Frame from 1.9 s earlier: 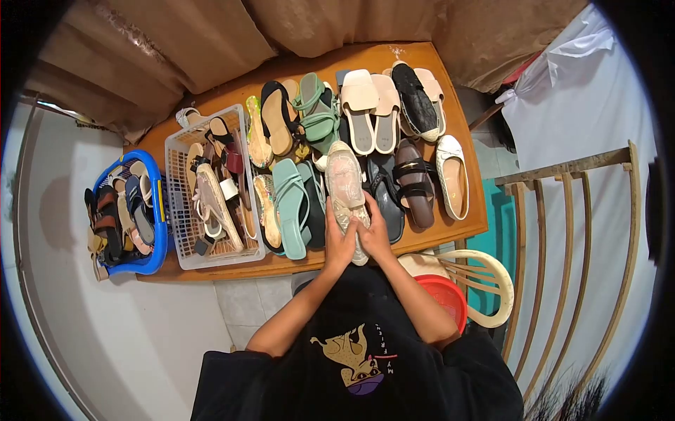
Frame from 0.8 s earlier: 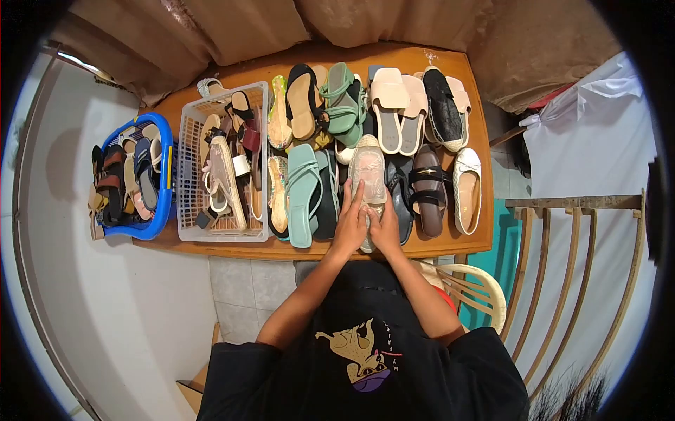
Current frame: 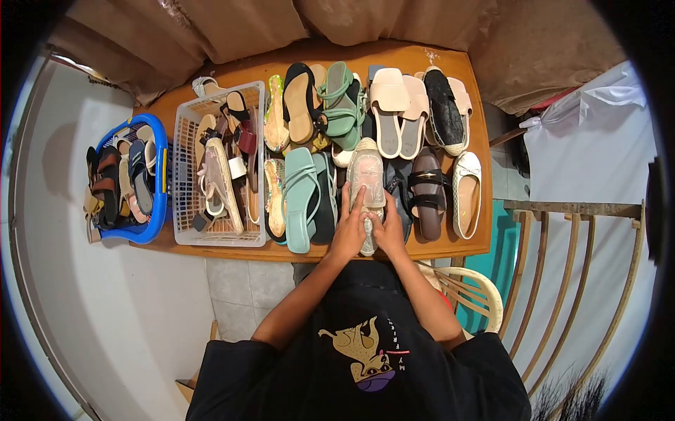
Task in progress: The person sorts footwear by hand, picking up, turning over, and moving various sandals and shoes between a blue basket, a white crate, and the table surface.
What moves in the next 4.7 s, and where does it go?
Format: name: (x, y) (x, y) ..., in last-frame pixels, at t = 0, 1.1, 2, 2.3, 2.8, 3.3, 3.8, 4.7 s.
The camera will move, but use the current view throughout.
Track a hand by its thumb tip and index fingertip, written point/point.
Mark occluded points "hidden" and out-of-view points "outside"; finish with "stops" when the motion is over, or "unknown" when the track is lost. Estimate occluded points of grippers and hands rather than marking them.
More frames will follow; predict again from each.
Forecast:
black slide with brown straps: (107, 185) (107, 185) (107, 185) (107, 185) (107, 185) (102, 186) (102, 170) (88, 175)
yellow slingback flat: hidden (92, 203) (92, 203) (92, 203) (92, 203) (92, 203) (92, 203) (107, 188)
left hand: (362, 213)/(364, 185) (309, 241)/(315, 235) (223, 220)/(226, 211) (175, 233)/(173, 226) (109, 223)/(104, 219) (113, 213)/(106, 205) (115, 199)/(110, 190) (107, 204)/(98, 189)
right hand: (373, 211)/(382, 189) (350, 213)/(352, 191) (279, 230)/(289, 205) (257, 229)/(261, 209) (132, 224)/(130, 217) (119, 208)/(122, 197) (118, 196)/(119, 187) (121, 211)/(113, 206)

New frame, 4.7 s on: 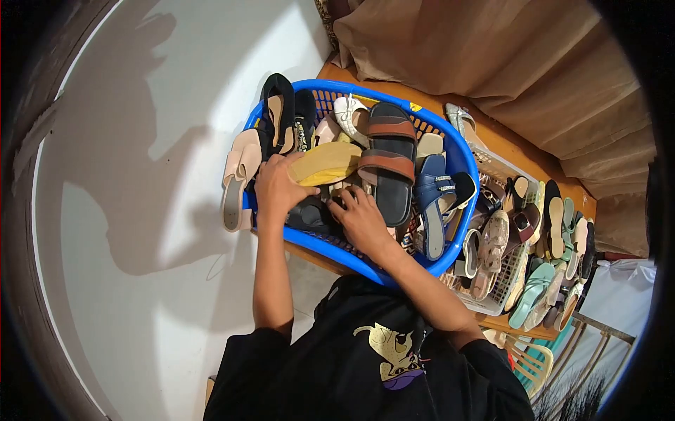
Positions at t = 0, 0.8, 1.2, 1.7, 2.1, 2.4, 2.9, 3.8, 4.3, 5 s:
yellow slingback flat: (320, 165) (336, 168) (357, 182) (367, 194) (370, 205) (369, 211) stops
black slingback flat with tan insole: (343, 187) (364, 167) (412, 169) (417, 175) stops
black slingback flat with tan insole: (276, 113) (276, 113) (276, 113) (276, 113) (276, 113) (276, 113) (272, 112) (286, 120) (295, 106) (446, 237)
black slingback flat with tan insole: (304, 114) (304, 114) (304, 114) (304, 114) (304, 114) (304, 114) (304, 114) (303, 128) (365, 70) (471, 269)
black studded shoe: (303, 135) (303, 135) (303, 135) (303, 135) (303, 135) (303, 135) (304, 147) (329, 169) stops
left hand: (313, 193)/(299, 157) (318, 186)/(340, 178) (365, 201)/(366, 197) (377, 219)/(352, 199) (338, 200)/(329, 189) (306, 164)/(282, 136) (275, 153)/(265, 147) (287, 160)/(269, 147) (284, 141)/(295, 135) (423, 297)/(427, 244)
right hand: (346, 219)/(332, 204) (359, 218)/(373, 177) (411, 218)/(425, 188) (419, 249)/(428, 212) (397, 251)/(402, 227) (323, 218)/(320, 198) (301, 168)/(318, 124) (302, 143)/(303, 138) (366, 80)/(377, 90) (442, 275)/(476, 256)

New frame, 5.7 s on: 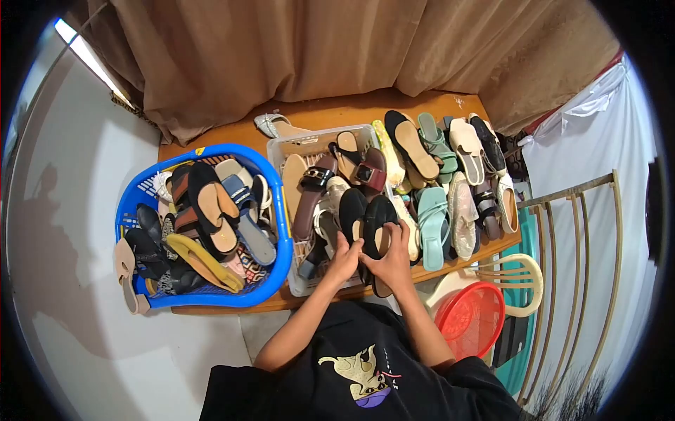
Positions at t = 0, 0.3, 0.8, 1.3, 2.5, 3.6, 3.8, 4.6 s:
black slingback flat with tan insole: (353, 223) (364, 227) (370, 224) (375, 213) (372, 220) (377, 221) (374, 221) (357, 231)
black slingback flat with tan insole: (381, 240) (399, 220) (408, 236) (402, 253) (396, 230) (395, 246) (391, 244) (370, 242)
left hand: (361, 237)/(340, 232) (361, 235)/(347, 231) (360, 227)/(370, 211) (369, 224)/(369, 215) (350, 187)/(369, 183) (350, 196)/(373, 193) (346, 199)/(371, 196) (317, 209)/(341, 196)
right hand: (365, 253)/(388, 225) (390, 240)/(404, 209) (398, 249)/(406, 217) (392, 264)/(393, 239) (404, 257)/(399, 225) (383, 258)/(388, 225) (378, 256)/(383, 221) (385, 269)/(384, 248)

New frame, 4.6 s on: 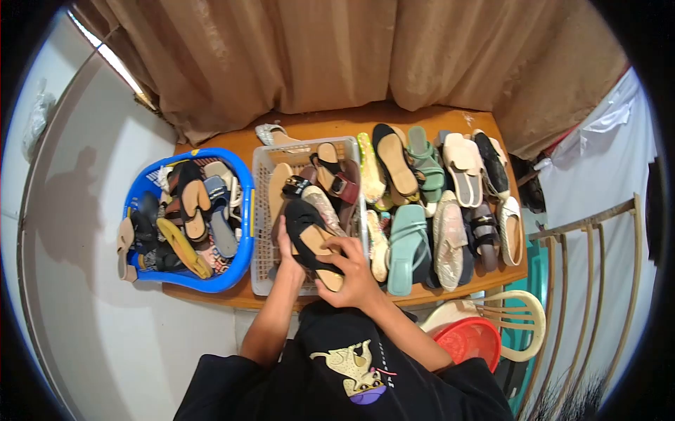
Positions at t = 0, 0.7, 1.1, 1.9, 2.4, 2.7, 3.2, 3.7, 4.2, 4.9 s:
black slingback flat with tan insole: (307, 238) (356, 213) (391, 153) (392, 151) (389, 150) (390, 149) (387, 151) (381, 156) stops
black slingback flat with tan insole: (317, 250) (362, 225) (401, 158) (399, 156) (395, 155) stops
left hand: (283, 214)/(306, 204) (357, 222)/(364, 221) (398, 160)/(378, 156) (398, 157)/(372, 150) (401, 159)/(392, 144) (402, 158)/(395, 144) (389, 167)/(384, 152) (389, 183)/(382, 171) (367, 269)/(366, 257) (207, 267)/(207, 262)
right hand: (321, 280)/(321, 257) (357, 274)/(373, 243) (408, 178)/(412, 162) (404, 187)/(407, 165) (407, 158)/(404, 149) (410, 160)/(405, 152) (412, 166)/(409, 154) (428, 234)/(427, 217) (409, 268)/(405, 252) (266, 267)/(263, 256)

